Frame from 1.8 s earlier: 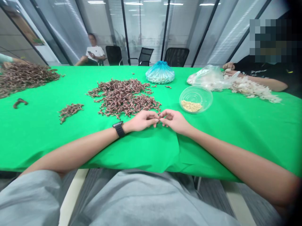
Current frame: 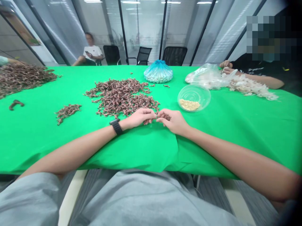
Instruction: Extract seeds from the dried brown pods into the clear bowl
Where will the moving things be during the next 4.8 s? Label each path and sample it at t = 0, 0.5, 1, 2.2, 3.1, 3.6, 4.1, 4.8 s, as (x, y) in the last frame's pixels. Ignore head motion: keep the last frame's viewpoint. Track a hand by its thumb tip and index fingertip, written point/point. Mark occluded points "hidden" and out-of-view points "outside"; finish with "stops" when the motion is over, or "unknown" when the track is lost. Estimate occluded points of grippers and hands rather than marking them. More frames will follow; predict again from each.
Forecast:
right hand: (156, 120)/(158, 119) (159, 120)/(158, 120) (161, 119)/(158, 119) (159, 117)/(159, 117) (178, 124)/(178, 123) (179, 122)/(180, 122) (175, 123)/(178, 122) (177, 121)/(178, 120)

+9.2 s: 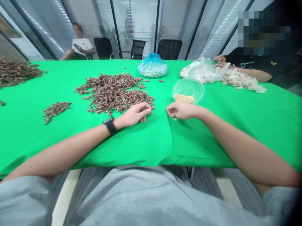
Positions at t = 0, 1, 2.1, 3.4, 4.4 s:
right hand: (173, 117)/(173, 117) (157, 112)/(161, 111) (160, 110)/(159, 112) (154, 110)/(154, 110) (151, 110)/(155, 113)

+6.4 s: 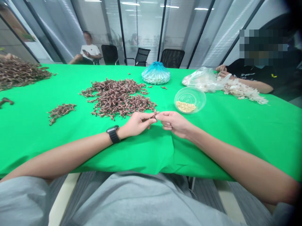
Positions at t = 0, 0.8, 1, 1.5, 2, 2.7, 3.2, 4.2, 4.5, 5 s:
left hand: (157, 121)/(159, 119) (159, 120)/(159, 120) (159, 120)/(160, 120) (160, 121)/(157, 123) (158, 120)/(152, 124) (155, 122)/(151, 120) (155, 120)/(151, 120) (154, 119)/(152, 120) (155, 120)/(154, 121) (154, 121)/(153, 123)

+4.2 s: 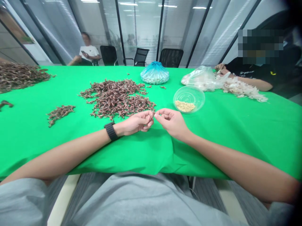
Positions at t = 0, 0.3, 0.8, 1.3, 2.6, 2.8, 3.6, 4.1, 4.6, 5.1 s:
right hand: (154, 115)/(155, 118) (154, 115)/(156, 119) (153, 117)/(154, 119) (153, 116)/(155, 119) (153, 118)/(155, 120) (152, 119)/(155, 122) (154, 121)/(155, 122) (154, 117)/(155, 119) stops

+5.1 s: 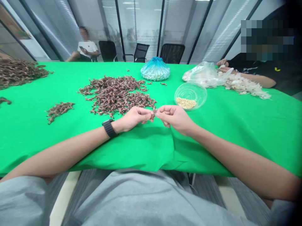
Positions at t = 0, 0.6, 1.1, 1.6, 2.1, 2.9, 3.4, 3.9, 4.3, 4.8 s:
right hand: (155, 114)/(156, 117) (156, 116)/(157, 116) (154, 116)/(156, 119) (155, 117)/(161, 122) (155, 118)/(157, 119) (153, 117)/(155, 118) (154, 117)/(156, 121) (155, 117)/(155, 118) stops

